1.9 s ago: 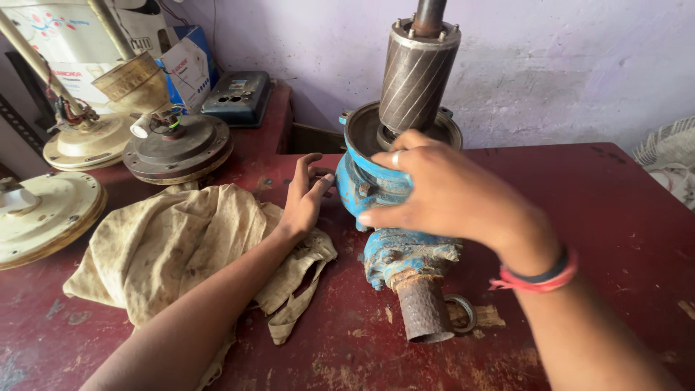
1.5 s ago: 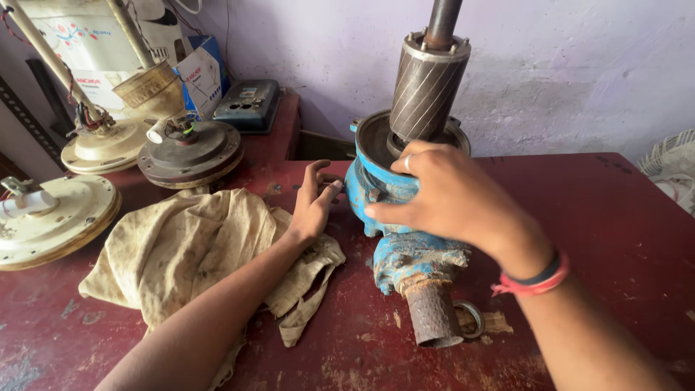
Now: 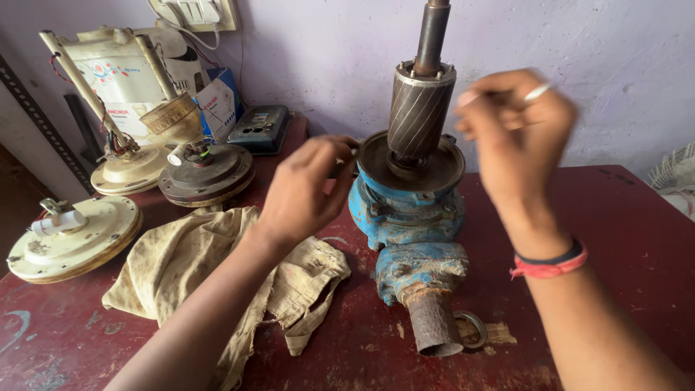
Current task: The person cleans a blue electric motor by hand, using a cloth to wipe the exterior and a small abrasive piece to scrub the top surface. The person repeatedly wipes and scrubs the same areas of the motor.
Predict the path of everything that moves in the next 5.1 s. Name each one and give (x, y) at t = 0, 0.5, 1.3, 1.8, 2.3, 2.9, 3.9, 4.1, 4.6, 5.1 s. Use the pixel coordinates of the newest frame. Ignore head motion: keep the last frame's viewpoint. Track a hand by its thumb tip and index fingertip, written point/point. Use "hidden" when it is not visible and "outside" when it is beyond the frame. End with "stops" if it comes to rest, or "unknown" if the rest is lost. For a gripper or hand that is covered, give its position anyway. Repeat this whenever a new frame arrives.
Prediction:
small brown sandpaper piece: hidden (374, 178) (369, 167) (378, 173) (376, 173) (375, 165) (375, 168) (372, 158) (370, 155) (316, 112)
left hand: (351, 167)/(349, 155) (362, 181)/(371, 166) (365, 162)/(369, 169) (373, 168)/(375, 176) (370, 169)/(373, 177) (370, 158)/(374, 165) (369, 161)/(370, 170) (369, 153)/(370, 160) (369, 149)/(371, 152) (315, 106)/(319, 114)
right hand: (469, 94)/(471, 96) (508, 158)/(512, 159) (494, 171)/(500, 177) (487, 171)/(491, 182) (484, 172)/(488, 182) (484, 173)/(488, 184) (485, 171)/(489, 183) (484, 170)/(487, 184) (484, 170)/(487, 185) (489, 168)/(492, 182)

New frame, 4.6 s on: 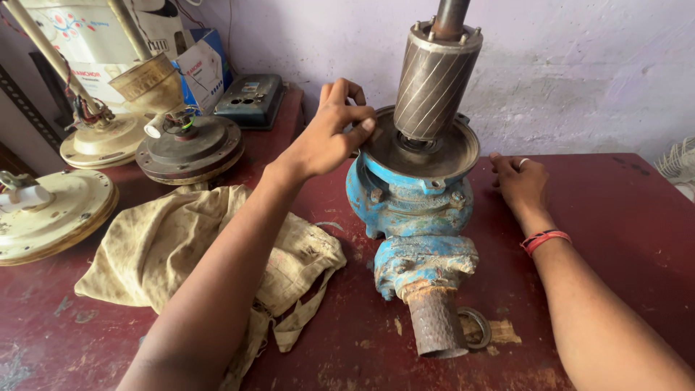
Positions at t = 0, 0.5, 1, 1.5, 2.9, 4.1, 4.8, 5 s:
small brown sandpaper piece: (374, 134) (312, 81) (411, 133) hidden hidden hidden hidden hidden
folded brown sandpaper strip: hidden hidden hidden (469, 125) hidden (412, 167) stops
left hand: (373, 127)/(375, 130) (311, 74)/(317, 84) (398, 104)/(405, 100) (376, 104)/(375, 76) (380, 129)/(371, 105) (379, 130)/(383, 114) (381, 127)/(382, 110) (386, 143)/(379, 127)
right hand: (493, 155)/(495, 170) (499, 152)/(500, 167) (574, 50)/(555, 60) (500, 127)/(482, 120) (442, 182)/(434, 175) (422, 171)/(421, 163) (429, 174)/(417, 160) (430, 172)/(428, 159)

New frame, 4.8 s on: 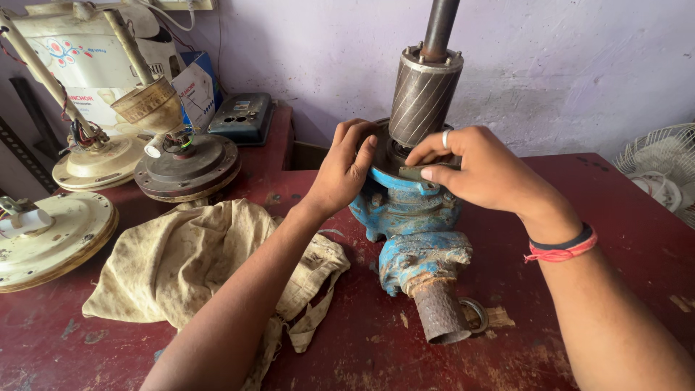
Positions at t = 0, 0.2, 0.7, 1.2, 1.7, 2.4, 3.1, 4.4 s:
left hand: (376, 137)/(375, 122) (382, 150)/(375, 137) (384, 152)/(383, 135) (375, 164)/(391, 169) (390, 167)/(395, 165) (403, 175)/(402, 174) (384, 161)/(392, 176) (400, 162)/(401, 170)
right hand: (421, 176)/(410, 164) (422, 175)/(420, 163) (423, 195)/(416, 167) (424, 198)/(427, 166) (402, 196)/(406, 177) (428, 201)/(423, 177) (420, 211)/(407, 185) (422, 213)/(414, 183)

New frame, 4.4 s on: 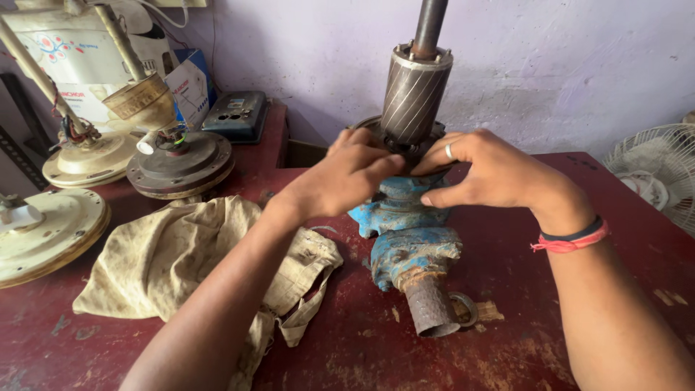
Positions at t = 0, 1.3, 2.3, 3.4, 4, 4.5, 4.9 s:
folded brown sandpaper strip: hidden (467, 139) (451, 120) (437, 184) (448, 186) stops
left hand: (391, 158)/(393, 167) (470, 347)/(436, 337) (420, 285)/(421, 237) (385, 206)/(339, 122) (399, 215)/(340, 132) (399, 215)/(349, 138) (401, 215)/(366, 143)
right hand: (412, 209)/(405, 180) (473, 148)/(465, 138) (457, 130)/(461, 128) (419, 190)/(401, 183) (409, 237)/(393, 191) (411, 242)/(397, 192) (421, 242)/(397, 197)

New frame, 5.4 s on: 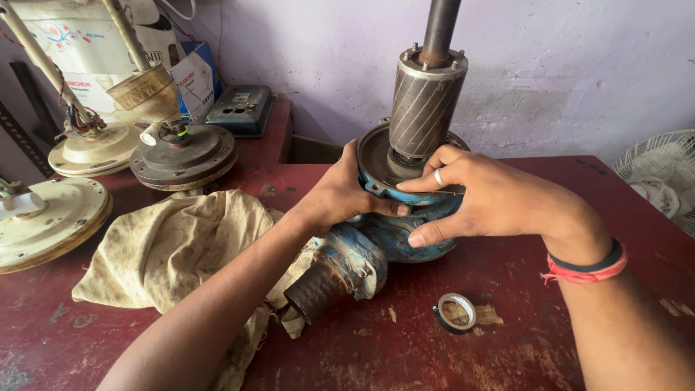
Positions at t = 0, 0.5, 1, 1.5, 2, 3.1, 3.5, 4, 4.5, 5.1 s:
folded brown sandpaper strip: (447, 189) (471, 180) (463, 183) (456, 187) hidden hidden hidden hidden hidden hidden
left hand: (406, 216)/(374, 143) (407, 217)/(371, 146) (403, 214)/(367, 121) (406, 203)/(407, 193) (402, 204)/(404, 191) (373, 188)/(381, 177) (383, 205)/(393, 187) (374, 200)/(391, 150) (373, 202)/(389, 146) (380, 200)/(394, 148)
right hand: (424, 245)/(405, 189) (437, 246)/(404, 198) (442, 241)/(407, 193) (454, 205)/(439, 193) (433, 212)/(415, 189) (409, 211)/(407, 191) (406, 214)/(410, 194) (394, 229)/(393, 203) (410, 238)/(404, 202) (413, 249)/(394, 200)

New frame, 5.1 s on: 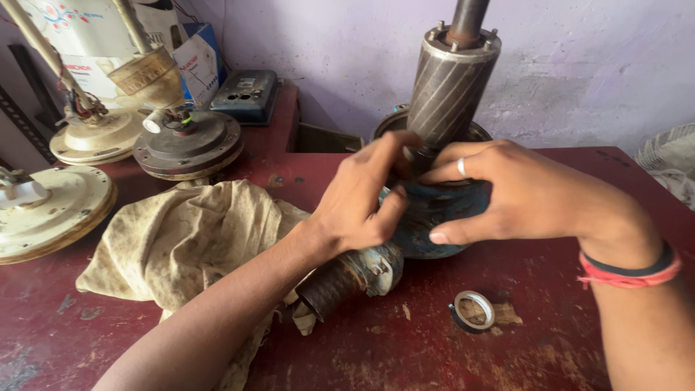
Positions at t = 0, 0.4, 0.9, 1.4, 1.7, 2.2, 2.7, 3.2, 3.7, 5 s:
blue electric pump motor with exposed rotor: (430, 194) (428, 193) (431, 195) (432, 196) (433, 192) (433, 195) (428, 193) (426, 194) (415, 195) (416, 201)
small brown sandpaper piece: (406, 165) (401, 162) (395, 153) (379, 149) (371, 147) (359, 143) (355, 143) (359, 143) (339, 142) (345, 146)
left hand: (395, 194)/(413, 138) (399, 177)/(408, 135) (396, 165)/(402, 131) (408, 169)/(410, 131) (389, 148)/(388, 117) (341, 126)/(344, 118) (339, 123)/(346, 118) (343, 131)/(353, 127) (317, 119)/(328, 123) (323, 122)/(329, 128)
right hand: (430, 247)/(409, 194) (441, 246)/(420, 196) (417, 233)/(411, 182) (432, 237)/(414, 194) (440, 233)/(420, 192) (413, 240)/(399, 175) (405, 242)/(392, 172) (400, 241)/(409, 145) (375, 238)/(407, 155) (367, 225)/(402, 171)

